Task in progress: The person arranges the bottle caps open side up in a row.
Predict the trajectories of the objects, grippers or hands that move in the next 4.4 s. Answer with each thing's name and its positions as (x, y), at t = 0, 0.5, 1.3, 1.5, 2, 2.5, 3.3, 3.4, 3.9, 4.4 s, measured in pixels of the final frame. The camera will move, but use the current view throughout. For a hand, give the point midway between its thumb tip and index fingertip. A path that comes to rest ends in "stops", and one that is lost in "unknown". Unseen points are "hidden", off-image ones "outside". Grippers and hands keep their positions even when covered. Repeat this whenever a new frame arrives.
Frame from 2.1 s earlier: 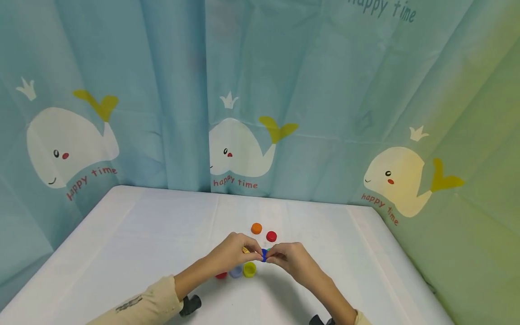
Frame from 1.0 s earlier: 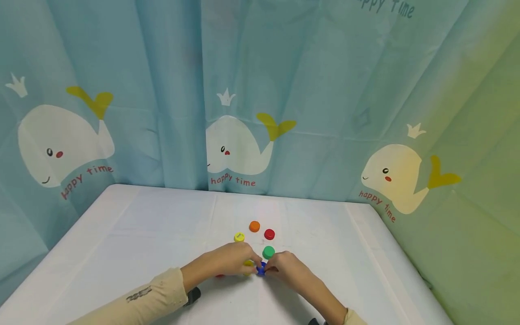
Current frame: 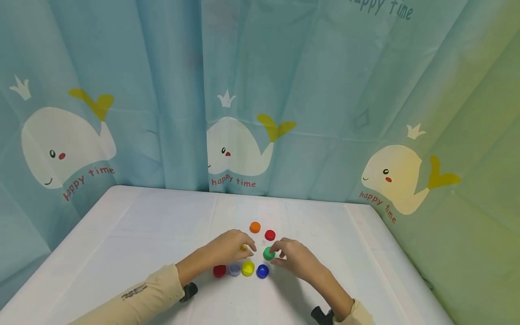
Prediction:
left hand: (253, 255) (242, 232) (242, 224) (247, 222) (250, 225) (248, 226) (254, 225) stops
right hand: (271, 261) (267, 238) (262, 221) (260, 224) (258, 230) (255, 229) (259, 227) (259, 227) (257, 234) (257, 234)

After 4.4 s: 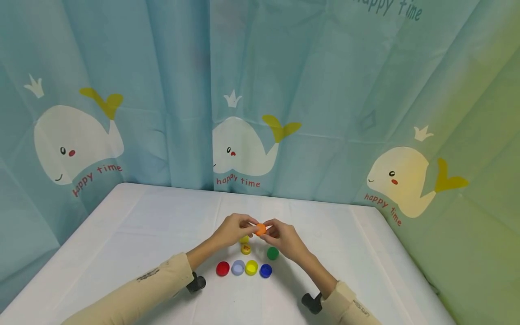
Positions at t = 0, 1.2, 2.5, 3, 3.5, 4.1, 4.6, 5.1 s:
orange bottle cap: (261, 229) (259, 248) (263, 271) (268, 267) (277, 258) (280, 263) (279, 269) (280, 271)
left hand: (258, 228) (257, 249) (260, 273) (266, 264) (269, 259) (271, 265) (270, 271) (271, 275)
right hand: (261, 233) (262, 253) (265, 276) (270, 274) (279, 267) (284, 271) (285, 275) (282, 278)

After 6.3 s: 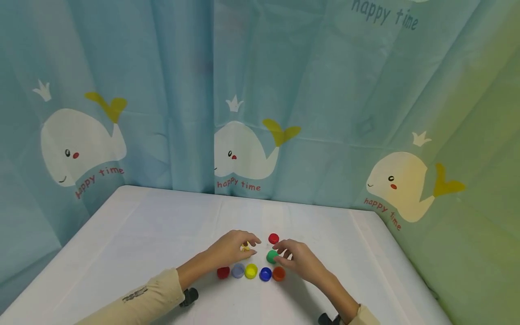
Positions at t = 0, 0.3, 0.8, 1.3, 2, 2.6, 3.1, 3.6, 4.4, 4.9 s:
small lemon-yellow bottle cap: (244, 241) (244, 241) (244, 241) (245, 240) (244, 240) (245, 239) (248, 237) (253, 240) (266, 252) (270, 256)
left hand: (257, 251) (250, 242) (239, 239) (240, 241) (240, 243) (242, 243) (246, 237) (250, 238) (261, 251) (267, 257)
right hand: (273, 257) (261, 247) (252, 241) (249, 245) (245, 243) (244, 243) (248, 241) (253, 244) (267, 258) (273, 263)

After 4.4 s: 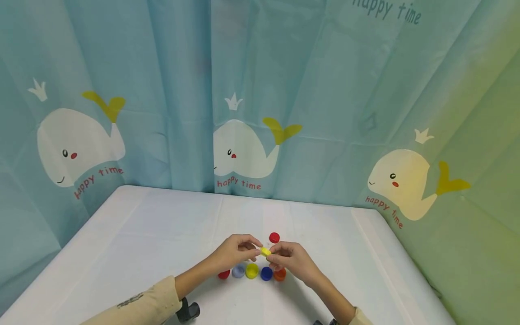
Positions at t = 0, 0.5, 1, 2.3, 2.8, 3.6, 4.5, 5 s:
small lemon-yellow bottle cap: (266, 252) (270, 257) (283, 254) (293, 269) stops
left hand: (261, 251) (267, 257) (276, 259) (282, 275) (283, 280) (283, 273) (265, 236) (267, 236)
right hand: (267, 258) (273, 263) (286, 260) (296, 278) (296, 280) (296, 274) (280, 241) (277, 238)

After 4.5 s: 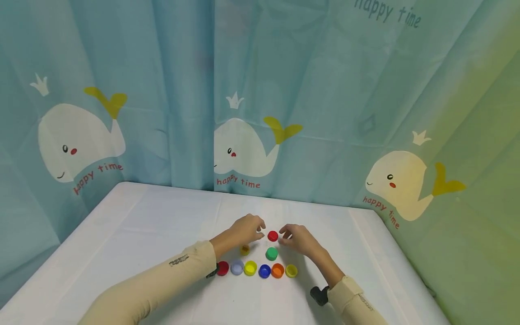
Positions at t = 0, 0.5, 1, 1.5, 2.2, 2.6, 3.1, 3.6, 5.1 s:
small red bottle cap: (273, 236) (273, 236) (273, 234) (272, 234) (272, 227) (271, 232) (271, 241) (274, 257) (302, 265)
left hand: (264, 235) (266, 234) (267, 239) (267, 237) (269, 230) (267, 234) (267, 243) (271, 259) (291, 272)
right hand: (279, 239) (275, 236) (272, 239) (272, 238) (271, 231) (269, 235) (269, 247) (275, 263) (304, 274)

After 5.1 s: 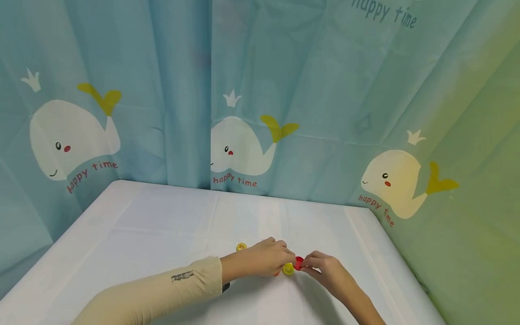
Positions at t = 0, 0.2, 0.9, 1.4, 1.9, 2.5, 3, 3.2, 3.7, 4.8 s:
left hand: (288, 270) (292, 271) (293, 275) (292, 259) (259, 242) (241, 249) (235, 252) (235, 253) (236, 252) (243, 243)
right hand: (301, 272) (305, 273) (303, 277) (305, 272) (286, 258) (255, 249) (241, 248) (239, 250) (239, 249) (248, 247)

